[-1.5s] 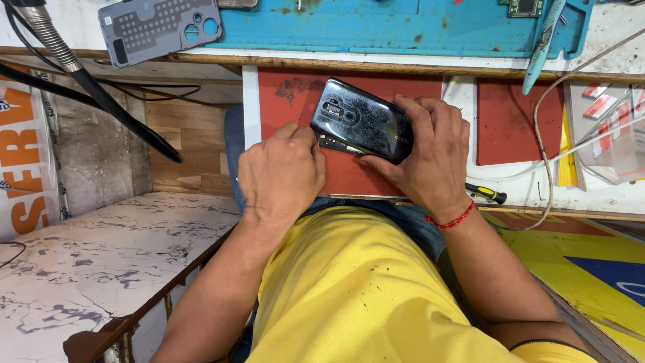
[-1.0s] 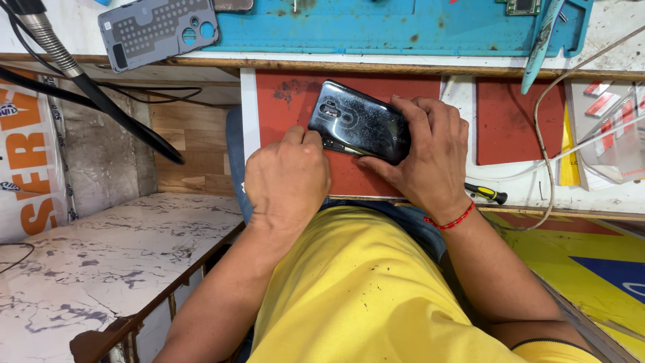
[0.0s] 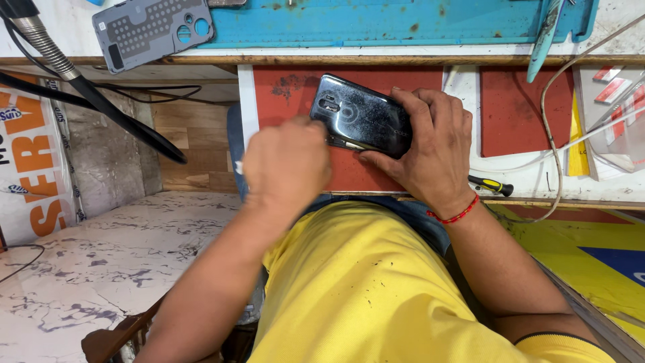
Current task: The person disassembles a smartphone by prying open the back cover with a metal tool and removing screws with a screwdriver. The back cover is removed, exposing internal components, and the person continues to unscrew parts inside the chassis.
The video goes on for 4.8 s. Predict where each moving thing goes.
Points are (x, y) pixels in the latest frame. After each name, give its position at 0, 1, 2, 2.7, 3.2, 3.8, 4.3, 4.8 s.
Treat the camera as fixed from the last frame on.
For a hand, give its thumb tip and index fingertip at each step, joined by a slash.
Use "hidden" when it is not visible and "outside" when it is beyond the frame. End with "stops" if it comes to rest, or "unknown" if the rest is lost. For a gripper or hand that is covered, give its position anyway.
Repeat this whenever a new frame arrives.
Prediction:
glossy black phone back cover: (363, 116) (357, 113) (358, 123) (370, 113) (340, 115) (346, 119) (361, 113) (371, 104)
smartphone chassis: (350, 143) (349, 138) (370, 139) (370, 138) (367, 138) (364, 139) (376, 135) (383, 132)
flat metal pry blade: (240, 167) (286, 147) (280, 162) (286, 158) stops
left hand: (313, 155)/(312, 147) (303, 143)/(299, 142) (301, 162)/(303, 157) (305, 164)/(309, 156) (307, 158)/(301, 140) (296, 148)/(300, 127) (330, 153)/(330, 110) (331, 140)/(329, 104)
right hand: (364, 157)/(395, 91) (360, 155)/(394, 90) (374, 156)/(376, 97) (381, 145)/(389, 78) (330, 141)/(324, 136) (365, 152)/(348, 100) (379, 141)/(355, 99) (369, 152)/(385, 150)

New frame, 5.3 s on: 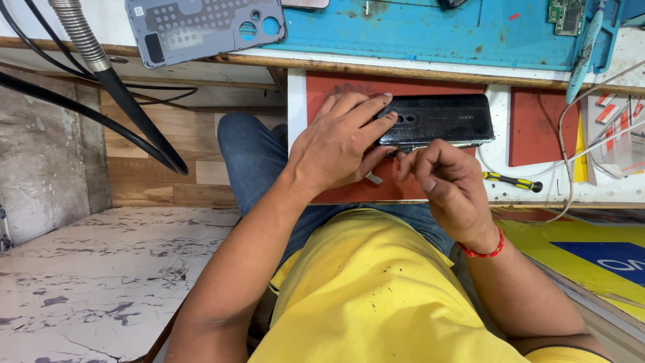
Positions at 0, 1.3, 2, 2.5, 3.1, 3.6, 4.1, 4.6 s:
glossy black phone back cover: (435, 119) (447, 91) outside (477, 59) (478, 46) stops
smartphone chassis: (433, 143) (438, 124) stops
flat metal pry blade: (371, 177) (371, 177) (371, 177) (371, 177) (371, 177) (371, 177) (353, 146) (337, 117)
yellow and black screwdriver: (506, 179) (520, 175) (541, 176) (534, 186) (541, 198) stops
left hand: (387, 154)/(392, 118) (405, 93)/(404, 83) (329, 10)/(325, 35) (437, 28)/(427, 15) (418, 59)/(399, 45) (305, 205)/(310, 152) (308, 207)/(314, 159) (335, 149)/(308, 149)
right hand: (426, 182)/(425, 183) (479, 167)/(493, 179) (473, 170)/(485, 179) (468, 171)/(482, 183) (437, 206)/(459, 197) (442, 208)/(465, 204) (458, 204)/(477, 201) (434, 207)/(454, 203)

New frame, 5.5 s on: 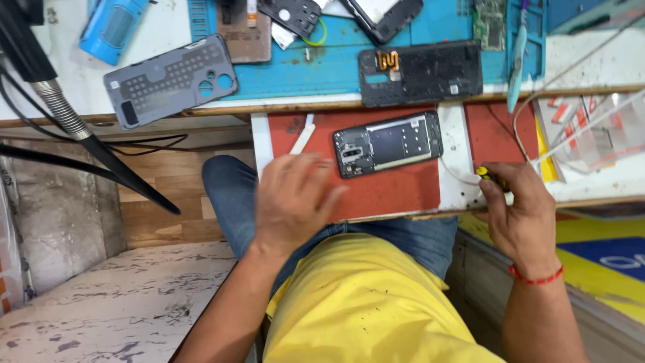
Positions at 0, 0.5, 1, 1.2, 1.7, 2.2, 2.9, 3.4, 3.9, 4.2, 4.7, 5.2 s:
yellow and black screwdriver: (492, 178) (422, 167) (404, 172) (389, 171) (383, 172) (381, 171) (378, 169) (379, 169) (381, 173) (406, 159) (408, 151) (399, 155)
left hand: (343, 189)/(327, 160) (355, 176)/(346, 157) (360, 177)/(348, 162) (361, 179)/(348, 165) (355, 184)/(344, 167) (354, 185)/(343, 169) (356, 183)/(345, 166) (355, 183)/(345, 167) (356, 182)/(345, 167) (358, 184)/(347, 166) (364, 184)/(345, 146) (364, 184)/(346, 147)
right hand: (482, 183)/(485, 167) (432, 178)/(432, 167) (402, 181)/(413, 159) (413, 188)/(411, 180) (415, 188)/(398, 176) (401, 175)/(401, 163) (386, 172)/(389, 151) (389, 165)/(389, 149) (398, 174)/(395, 160) (410, 165)/(412, 152) (413, 156)/(418, 142) (400, 163)/(411, 146)

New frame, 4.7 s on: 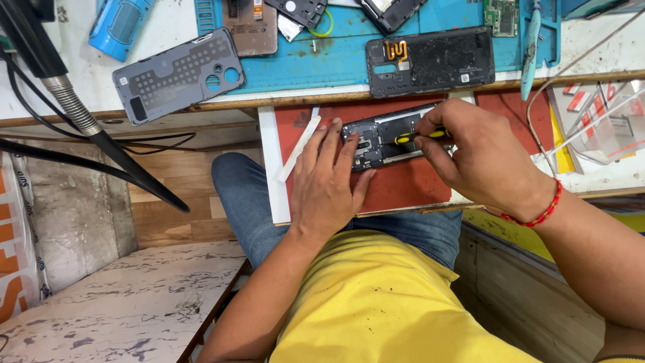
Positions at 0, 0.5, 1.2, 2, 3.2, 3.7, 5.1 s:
smartphone chassis: (393, 137) (394, 134) (391, 144) (387, 152) (375, 155) (390, 153) (380, 153)
yellow and black screwdriver: (418, 136) (410, 140) (393, 146) (389, 153) (385, 141) (389, 132) (380, 142)
left hand: (372, 173)/(353, 134) (372, 173)/(354, 136) (376, 180)/(364, 119) (363, 189)/(349, 143) (365, 188)/(351, 142) (368, 185)/(344, 142) (363, 186)/(336, 178)
right hand: (422, 143)/(427, 128) (409, 149)/(421, 132) (404, 153)/(408, 134) (408, 162)/(406, 150) (404, 153)/(398, 144) (402, 144)/(400, 130) (386, 148)/(390, 135)

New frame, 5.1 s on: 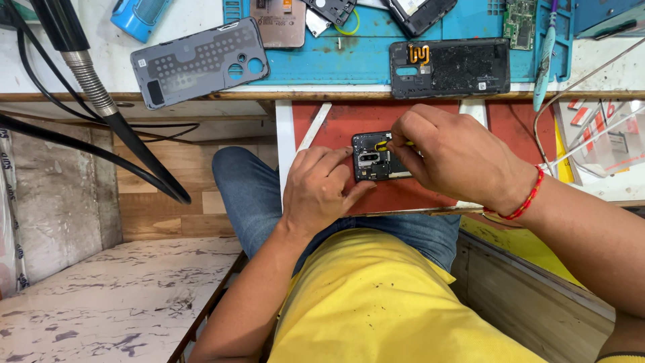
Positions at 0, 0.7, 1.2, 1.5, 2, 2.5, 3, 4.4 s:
smartphone chassis: (389, 156) (379, 161) (384, 160) (386, 159) (389, 158) (394, 155) (395, 156) (376, 159)
yellow and black screwdriver: (392, 144) (371, 147) (377, 144) (378, 143) (381, 141) (401, 139) (405, 147) (385, 147)
right hand: (398, 151)/(403, 139) (379, 163)/(394, 140) (381, 147)/(391, 125) (392, 145)/(390, 130) (385, 150)/(386, 132) (403, 149)/(407, 140) (413, 157)/(414, 146) (390, 161)/(401, 141)

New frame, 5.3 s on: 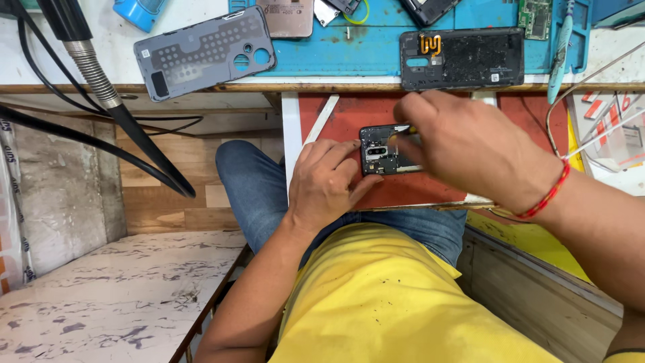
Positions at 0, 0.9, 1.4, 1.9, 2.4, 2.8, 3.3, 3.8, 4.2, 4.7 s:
smartphone chassis: (397, 149) (385, 153) (379, 154) (380, 157) (383, 158) (384, 158) (383, 158) (390, 151) (390, 154) (399, 152)
yellow and black screwdriver: (407, 129) (382, 134) hidden hidden hidden hidden hidden (377, 129) (377, 128) (395, 115)
right hand: (402, 142)/(406, 125) (394, 143)/(397, 133) (393, 150)/(394, 139) (398, 136)/(394, 123) (386, 141)/(382, 120) (390, 136)/(394, 123) (388, 139)/(388, 123) (384, 142)/(383, 121) (385, 137)/(388, 113) (395, 122)/(402, 97)

